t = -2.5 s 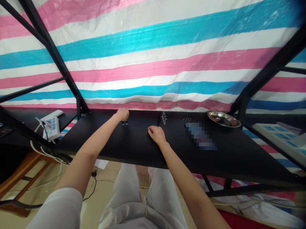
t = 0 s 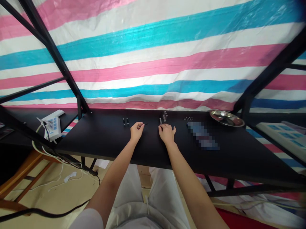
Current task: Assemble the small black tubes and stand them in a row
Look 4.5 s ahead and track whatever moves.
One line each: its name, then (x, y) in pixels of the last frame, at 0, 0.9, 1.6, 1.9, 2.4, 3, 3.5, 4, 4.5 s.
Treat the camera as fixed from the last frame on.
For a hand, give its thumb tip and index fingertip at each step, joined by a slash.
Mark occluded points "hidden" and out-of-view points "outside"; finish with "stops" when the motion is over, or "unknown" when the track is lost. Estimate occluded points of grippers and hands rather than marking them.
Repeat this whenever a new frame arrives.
black cap with thin wand: (142, 125) (144, 127) (145, 121) (133, 118) stops
small clear tube: (161, 121) (154, 126) (147, 123) (132, 122) stops
black cap with thin wand: hidden hidden hidden hidden hidden hidden (162, 119) (153, 123) (144, 127)
left hand: (144, 125)/(143, 124) (147, 126)/(146, 125) (145, 121)/(145, 121) (133, 117)/(133, 117) (131, 119)/(131, 119) (143, 118)/(145, 114) (161, 125)/(164, 116) (154, 122)/(155, 121) (147, 126)/(146, 126)
right hand: (160, 127)/(159, 126) (155, 124)/(155, 124) (152, 130)/(149, 125) (152, 130)/(150, 127) (152, 129)/(150, 127) (162, 127)/(160, 124) (161, 127)/(164, 123) (159, 126)/(163, 121) (158, 124)/(163, 120)

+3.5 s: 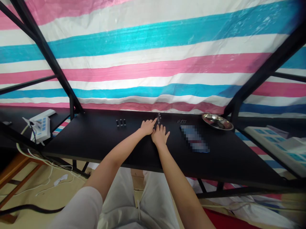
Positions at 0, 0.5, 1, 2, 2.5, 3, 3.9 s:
black cap with thin wand: (155, 122) (146, 125) (137, 129) (135, 127) (138, 129) (141, 130) (138, 121)
small clear tube: hidden (159, 122) (158, 121) (147, 125) (147, 127) (145, 130) (140, 124)
left hand: (154, 128)/(157, 119) (148, 125)/(149, 124) (140, 129)/(139, 128) (138, 127)/(136, 126) (141, 128)/(140, 128) (142, 130)/(141, 129) (139, 121)/(139, 122)
right hand: (155, 130)/(158, 125) (153, 128)/(157, 124) (152, 126)/(157, 122) (152, 124)/(152, 124) (148, 126)/(148, 127) (146, 132)/(144, 128) (145, 131)/(145, 124)

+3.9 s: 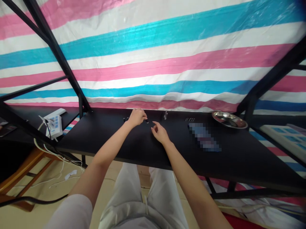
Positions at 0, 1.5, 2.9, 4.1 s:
black cap with thin wand: (146, 119) (135, 118) stops
small clear tube: (147, 122) (135, 122) stops
small clear tube: hidden (165, 117) (165, 117) (154, 122)
left hand: (146, 119)/(147, 120) (155, 119)/(158, 112) (150, 126)/(150, 125) (146, 123)/(145, 122)
right hand: (152, 128)/(152, 122) (165, 126)/(164, 120) (159, 121)/(164, 118) (159, 121)/(158, 122)

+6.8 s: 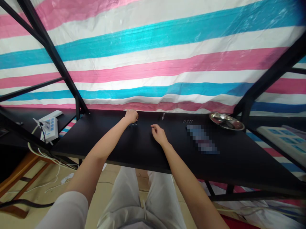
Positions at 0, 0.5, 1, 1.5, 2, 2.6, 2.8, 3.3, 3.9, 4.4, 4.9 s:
black cap with thin wand: hidden hidden hidden (161, 114) (154, 122) (145, 128) stops
small clear tube: (163, 116) (163, 116) (163, 116) (163, 116) (163, 116) (158, 118) (158, 117) (157, 119) (159, 125) (161, 126) (162, 127)
left hand: (137, 120)/(137, 119) (139, 119)/(140, 116) (154, 120)/(157, 113) (159, 120)/(162, 112) (155, 122)/(155, 122) (148, 128)/(148, 129) stops
right hand: (153, 129)/(150, 126) (153, 129)/(150, 127) (161, 127)/(159, 124) (161, 128)/(162, 122) (159, 126)/(161, 118) (159, 123)/(162, 117) (159, 121)/(160, 116) (156, 118)/(155, 116) (163, 128)/(157, 124) (161, 128)/(161, 123) (159, 126)/(161, 127)

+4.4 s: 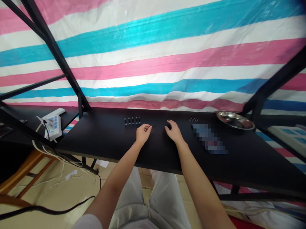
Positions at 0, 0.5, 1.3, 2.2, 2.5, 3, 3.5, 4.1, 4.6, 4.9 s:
black cap with thin wand: (149, 127) (149, 127) (149, 126) (150, 128) (147, 125) (144, 120) stops
small clear tube: (165, 124) (167, 126) (160, 124) (153, 129) (146, 129) (143, 123) stops
left hand: (151, 127)/(151, 128) (151, 127)/(150, 126) (151, 125)/(150, 125) (152, 127)/(151, 126) (146, 124)/(144, 123) (137, 123)/(138, 124) (141, 125)/(142, 125) (150, 133)/(148, 127) (150, 133)/(149, 127) unknown
right hand: (166, 127)/(166, 122) (164, 125)/(165, 125) (164, 123)/(164, 124) (153, 132)/(153, 131) (147, 129)/(149, 129) (144, 123)/(145, 123) (144, 124)/(145, 122) (154, 133)/(152, 128) stops

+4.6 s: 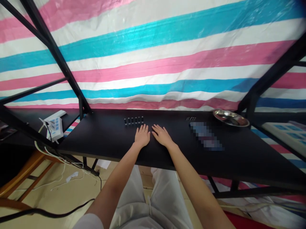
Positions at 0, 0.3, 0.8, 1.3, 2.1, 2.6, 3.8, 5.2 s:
black cap with thin wand: (142, 119) (142, 119) (142, 119) (142, 119) (146, 125) (145, 127) (146, 128) (148, 132)
small clear tube: (142, 122) (142, 122) (142, 122) (142, 122) (150, 125) (153, 125) (152, 126) (167, 114)
right hand: (153, 132)/(151, 127) (153, 132)/(151, 127) (152, 129)/(149, 125) (142, 124)/(143, 122) (151, 126)/(150, 126) (153, 125)/(152, 122) (153, 126)/(152, 126) (165, 117)/(165, 118)

